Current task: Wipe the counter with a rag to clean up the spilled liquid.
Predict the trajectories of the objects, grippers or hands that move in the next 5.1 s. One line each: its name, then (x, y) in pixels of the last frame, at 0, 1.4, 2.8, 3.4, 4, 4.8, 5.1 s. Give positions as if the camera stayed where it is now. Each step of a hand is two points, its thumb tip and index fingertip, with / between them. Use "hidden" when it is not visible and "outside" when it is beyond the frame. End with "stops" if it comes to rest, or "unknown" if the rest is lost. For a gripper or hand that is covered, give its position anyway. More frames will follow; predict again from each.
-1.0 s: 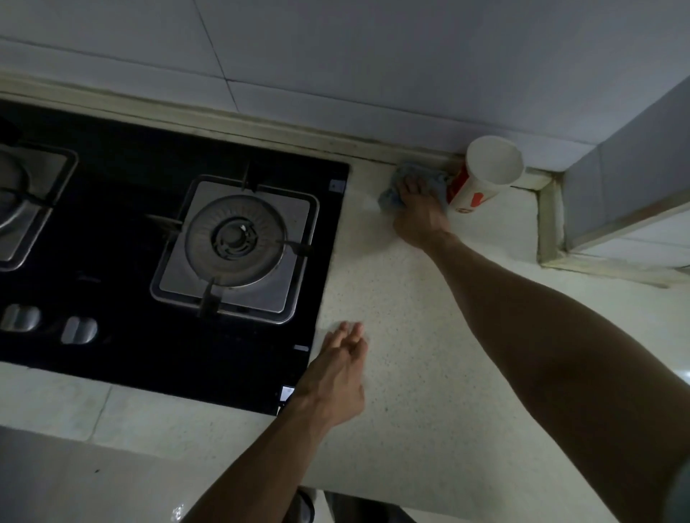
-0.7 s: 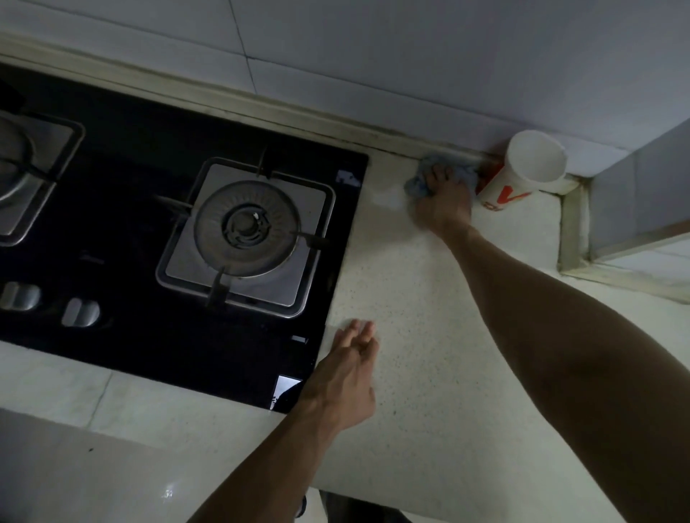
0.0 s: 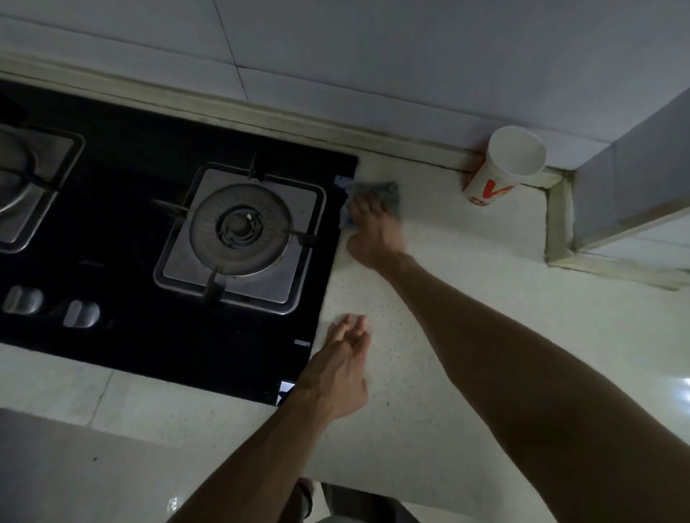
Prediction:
blue-gray rag: (370, 205) (347, 317) (326, 455) (551, 346) outside (450, 366) (392, 413)
left hand: (366, 362)/(367, 307) (339, 438)/(344, 429) (284, 489)/(289, 450) (445, 471)/(443, 428) (536, 482)/(545, 438) (361, 405)/(373, 380) (358, 425)/(363, 403)
right hand: (357, 237)/(350, 204) (342, 370)/(327, 317) (289, 489)/(306, 436) (519, 366)/(527, 328) outside (413, 385)/(430, 348) (352, 450)/(368, 401)

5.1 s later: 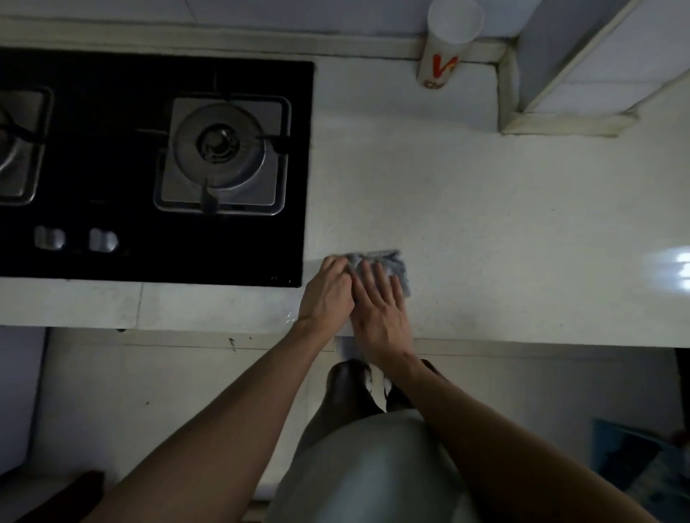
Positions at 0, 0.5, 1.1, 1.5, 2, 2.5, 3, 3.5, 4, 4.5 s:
blue-gray rag: (377, 273) (399, 286) (605, 302) outside outside (520, 219) outside outside (528, 172) (469, 237)
left hand: (352, 290)/(355, 277) (372, 300)/(368, 273) (543, 301)/(531, 271) (558, 301)/(552, 273) (591, 319)/(585, 287) (590, 328)/(571, 308) (589, 321)/(583, 286) (592, 317)/(588, 287) (539, 330)/(542, 298) (530, 328)/(525, 306)
right hand: (350, 305)/(356, 268) (381, 322)/(379, 289) (580, 326)/(584, 295) outside outside (516, 257)/(496, 238) outside outside (498, 180)/(505, 157) (475, 264)/(456, 251)

